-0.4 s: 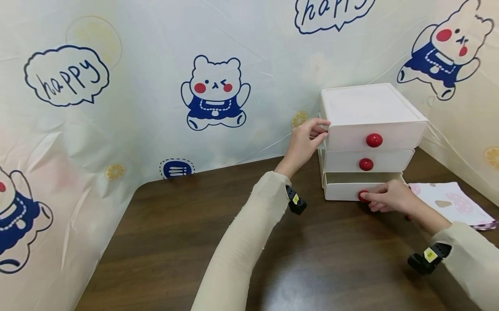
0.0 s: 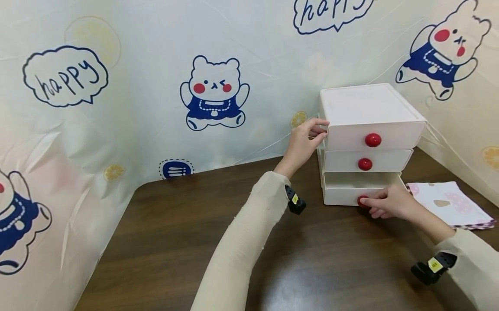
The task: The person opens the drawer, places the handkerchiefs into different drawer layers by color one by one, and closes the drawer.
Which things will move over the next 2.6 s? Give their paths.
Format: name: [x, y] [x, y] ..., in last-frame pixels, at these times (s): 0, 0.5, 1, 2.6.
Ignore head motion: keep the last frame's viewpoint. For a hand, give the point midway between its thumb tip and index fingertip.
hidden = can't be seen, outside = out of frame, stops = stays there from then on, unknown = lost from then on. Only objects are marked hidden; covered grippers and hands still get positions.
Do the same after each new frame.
white drawer with red knob: [361, 192] [363, 196] [363, 198] [365, 207]
right hand: [356, 204] [357, 211] [358, 212] [364, 226]

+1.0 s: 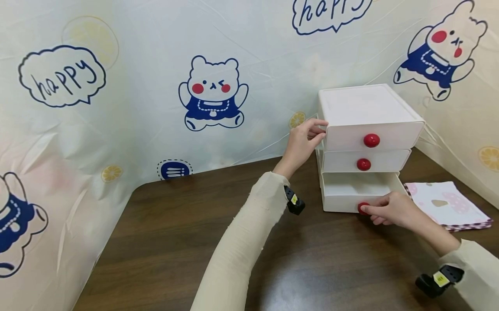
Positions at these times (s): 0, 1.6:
right hand: [357, 212] [363, 226]

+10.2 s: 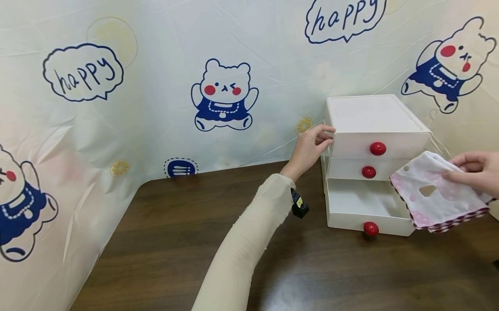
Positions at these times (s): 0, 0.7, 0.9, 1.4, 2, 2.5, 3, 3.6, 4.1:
stack of pink-white and checkered handkerchiefs: hidden [400, 186] [390, 184] [373, 178] [362, 180] [364, 188] [368, 193] [365, 193] [361, 191]

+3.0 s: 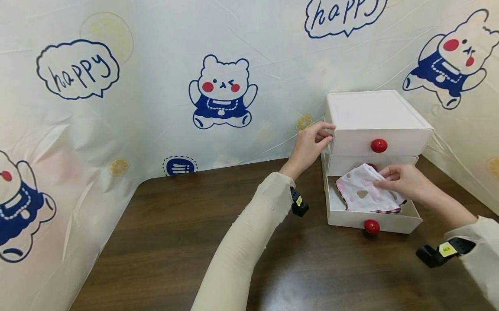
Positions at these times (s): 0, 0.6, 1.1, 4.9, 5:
stack of pink-white and checkered handkerchiefs: [369, 191] [366, 191] [362, 189] [360, 197] [360, 197]
right hand: [370, 183] [364, 182] [358, 178] unknown

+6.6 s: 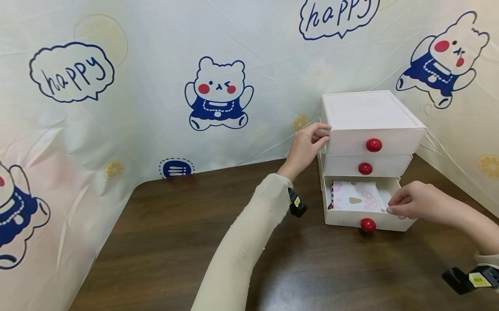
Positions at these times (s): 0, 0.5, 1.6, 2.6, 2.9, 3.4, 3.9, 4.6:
white drawer with red knob: [366, 215] [366, 215] [363, 211] [359, 199] [358, 194] [354, 188] [353, 185] [352, 183]
right hand: [382, 212] [376, 225] [363, 229] [360, 215] [359, 210] [357, 201] [356, 196] [355, 195]

